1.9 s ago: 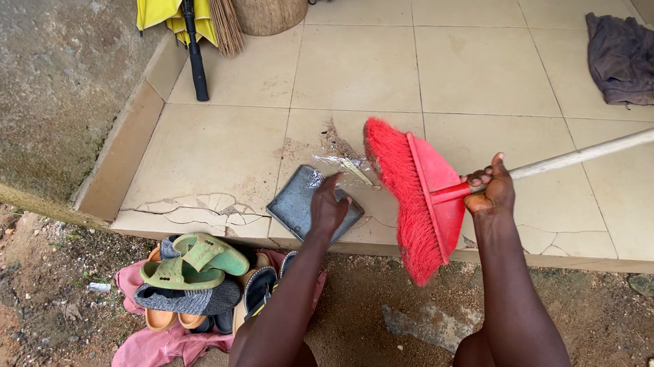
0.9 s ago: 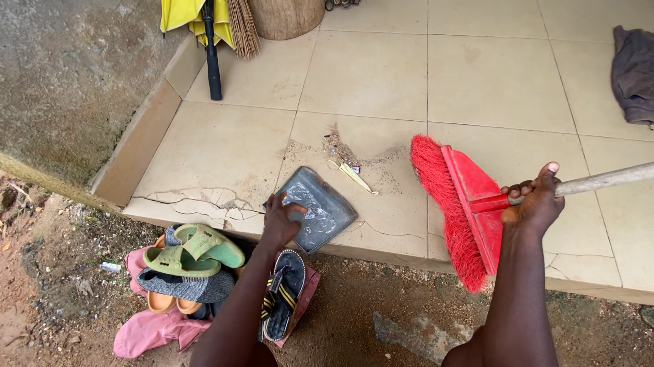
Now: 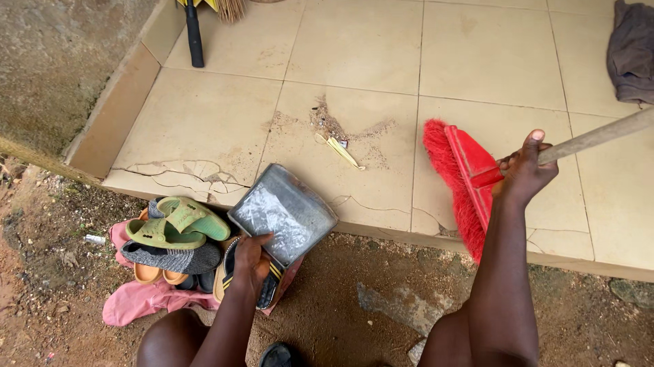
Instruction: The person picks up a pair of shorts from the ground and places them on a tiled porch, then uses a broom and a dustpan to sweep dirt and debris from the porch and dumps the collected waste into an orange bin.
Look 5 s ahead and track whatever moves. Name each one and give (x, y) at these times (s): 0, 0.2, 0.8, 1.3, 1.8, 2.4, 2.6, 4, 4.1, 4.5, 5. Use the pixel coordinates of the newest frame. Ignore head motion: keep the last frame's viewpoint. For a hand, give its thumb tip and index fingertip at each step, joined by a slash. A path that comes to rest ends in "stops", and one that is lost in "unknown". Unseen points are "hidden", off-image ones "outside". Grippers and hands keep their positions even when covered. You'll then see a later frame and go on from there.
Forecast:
red broom with wooden handle: (480, 179) (474, 176) (370, 174) (488, 182) (414, 141) (534, 188) (533, 198) (397, 199) (385, 216) (490, 230) (412, 241)
gray metal dustpan: (283, 214) (269, 236) (260, 241) (269, 248) (292, 252) (301, 250) (303, 250) (305, 252) (304, 253) (303, 255) (298, 251)
clear plastic wrapper: (272, 218) (260, 240) (257, 248) (265, 255) (288, 261) (298, 258) stops
pale yellow husk strip: (343, 152) (343, 152) (324, 150) (314, 154) stops
small red and white wrapper: (343, 144) (343, 144) (343, 144) (343, 144) (343, 144) (343, 144) (343, 144) (343, 144) (298, 195) stops
left hand: (271, 233)/(259, 220) (261, 253)/(257, 242) (258, 259)/(258, 256) (265, 269)/(268, 265) (289, 272)/(292, 270) (299, 270)/(303, 268) (299, 269)/(305, 267) (302, 272)/(304, 271) (302, 272)/(304, 271) (300, 275)/(304, 271) (299, 273)/(300, 275)
right hand: (539, 131)/(529, 152) (514, 123)/(506, 151) (398, 119)/(393, 138) (531, 124)/(523, 153) (430, 90)/(432, 114) (587, 132)/(574, 166) (598, 147)/(580, 177) (409, 154)/(409, 168) (398, 172)/(398, 189) (545, 189)/(530, 209) (455, 217)/(447, 224)

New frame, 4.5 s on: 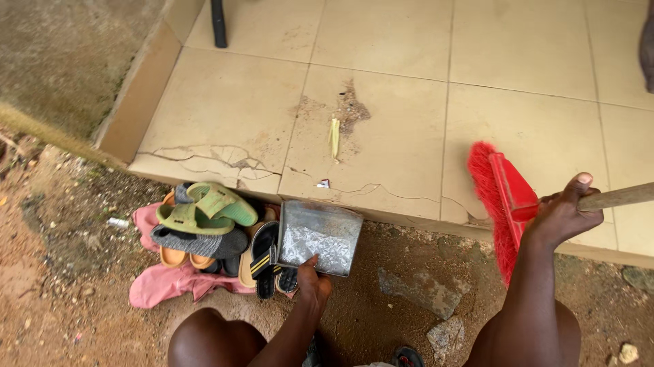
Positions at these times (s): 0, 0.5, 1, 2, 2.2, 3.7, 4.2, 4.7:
red broom with wooden handle: (519, 214) (437, 225) (555, 240) outside (595, 201) (509, 138) (597, 129) (591, 119)
right hand: (583, 172)/(563, 193) (485, 201)/(474, 207) (646, 228)/(620, 239) outside outside (539, 82)/(527, 104) outside/(645, 97) outside/(644, 62)

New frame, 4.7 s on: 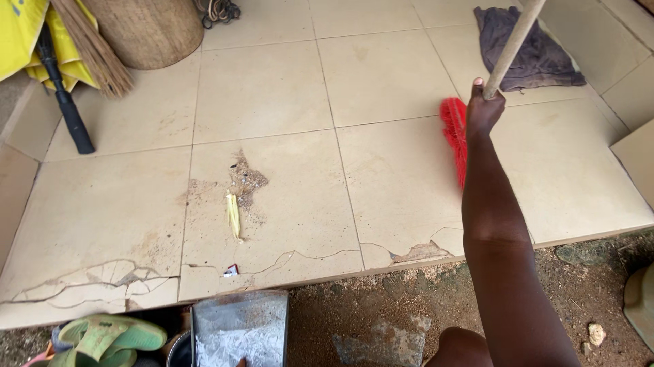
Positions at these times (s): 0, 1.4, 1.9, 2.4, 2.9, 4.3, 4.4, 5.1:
red broom with wooden handle: (462, 143) (267, 157) (279, 215) (403, 213) (307, 317) (297, 280) (310, 232) (274, 286)
pale yellow husk strip: (233, 215) (233, 215) (262, 268) (274, 278) (248, 321) (245, 316) stops
small red and white wrapper: (231, 271) (231, 271) (231, 271) (231, 271) hidden (214, 335) (214, 338) (210, 339)
right hand: (478, 79)/(477, 92) (246, 117)/(258, 133) (260, 178)/(274, 190) (420, 164)/(422, 182) (316, 264)/(321, 287) (292, 241)/(300, 258) (304, 182)/(312, 197) (253, 256)/(271, 272)

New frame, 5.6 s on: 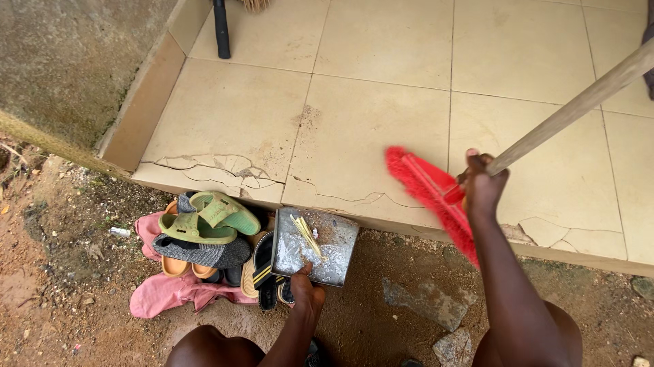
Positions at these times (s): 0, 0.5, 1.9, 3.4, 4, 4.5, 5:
red broom with wooden handle: (451, 196) (442, 127) (342, 100) (307, 138) (318, 139) (324, 163) (365, 132)
gray metal dustpan: (315, 246) (305, 245) (293, 232) (287, 233) (287, 232) (293, 235) (292, 233)
clear plastic wrapper: (311, 255) (301, 254) (289, 242) (283, 242) (282, 241) (290, 244) (289, 243)
pale yellow husk strip: (307, 236) (298, 235) (290, 220) stops
small red and white wrapper: (315, 232) (306, 231) (282, 221) (277, 223) (276, 222) (282, 225) (284, 222)
left hand: (310, 267)/(311, 263) (299, 267)/(302, 261) (285, 253)/(290, 247) stops
right hand: (469, 154)/(468, 168) (476, 75)/(474, 95) (336, 49)/(340, 64) (218, 109)/(233, 116) (247, 96)/(264, 110) (303, 120)/(314, 128) (361, 82)/(368, 96)

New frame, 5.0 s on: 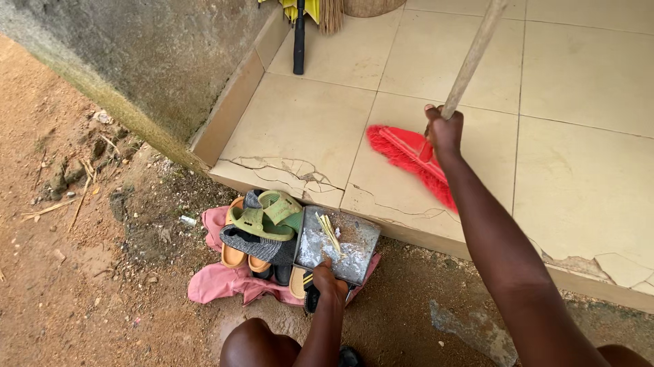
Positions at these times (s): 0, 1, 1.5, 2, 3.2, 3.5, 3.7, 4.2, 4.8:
red broom with wooden handle: (425, 153) (470, 210) (549, 168) (466, 241) (454, 64) (432, 57) (428, 73) (426, 196) (488, 173)
gray metal dustpan: (337, 245) (348, 256) (349, 258) (358, 259) (363, 253) stops
clear plastic wrapper: (333, 254) (344, 265) (345, 268) (353, 267) (358, 261) (360, 263) (361, 259) (362, 265) (362, 264)
pale yellow husk strip: (329, 232) (341, 244) (342, 244) (352, 246) (355, 240) (357, 240) (357, 237) (358, 243) (361, 244)
small red and white wrapper: (337, 231) (351, 242) (351, 245) (361, 245) (364, 239) (366, 240) (366, 237) (367, 243) (370, 242)
left hand: (324, 263)/(330, 258) (341, 274)/(342, 272) (341, 274)/(345, 272) (349, 279)/(349, 275) (352, 270)/(354, 270) (356, 270)/(357, 269) (354, 270)/(357, 267) (354, 274)/(361, 271) (360, 276)/(362, 272)
right hand: (427, 105)/(432, 118) (477, 168)/(481, 185) (582, 118)/(575, 135) (472, 198)/(475, 211) outside outside/(428, 22) (424, 12)/(438, 33) (433, 126)/(452, 146) (520, 92)/(523, 119)

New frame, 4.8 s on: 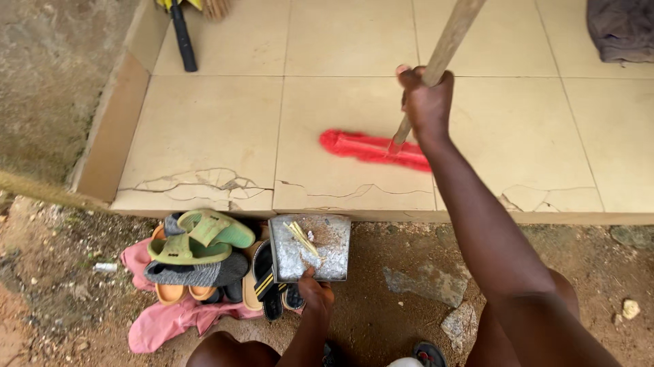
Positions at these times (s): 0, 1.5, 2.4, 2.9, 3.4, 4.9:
red broom with wooden handle: (392, 150) outside outside outside hidden hidden
gray metal dustpan: (311, 248) (318, 255) (302, 236) (325, 157) outside (568, 134)
clear plastic wrapper: (309, 258) (314, 271) (280, 271) (298, 184) outside (531, 146)
pale yellow husk strip: (302, 239) (305, 243) (286, 205) (309, 115) outside (560, 81)
small red and white wrapper: (311, 234) (326, 239) (327, 206) (353, 128) hidden (599, 109)
left hand: (309, 270)/(311, 265) (314, 283)/(311, 267) (309, 328)/(301, 263) (309, 231)/(313, 199) outside (580, 208)/(490, 162)
right hand: (400, 68)/(409, 94) outside unknown

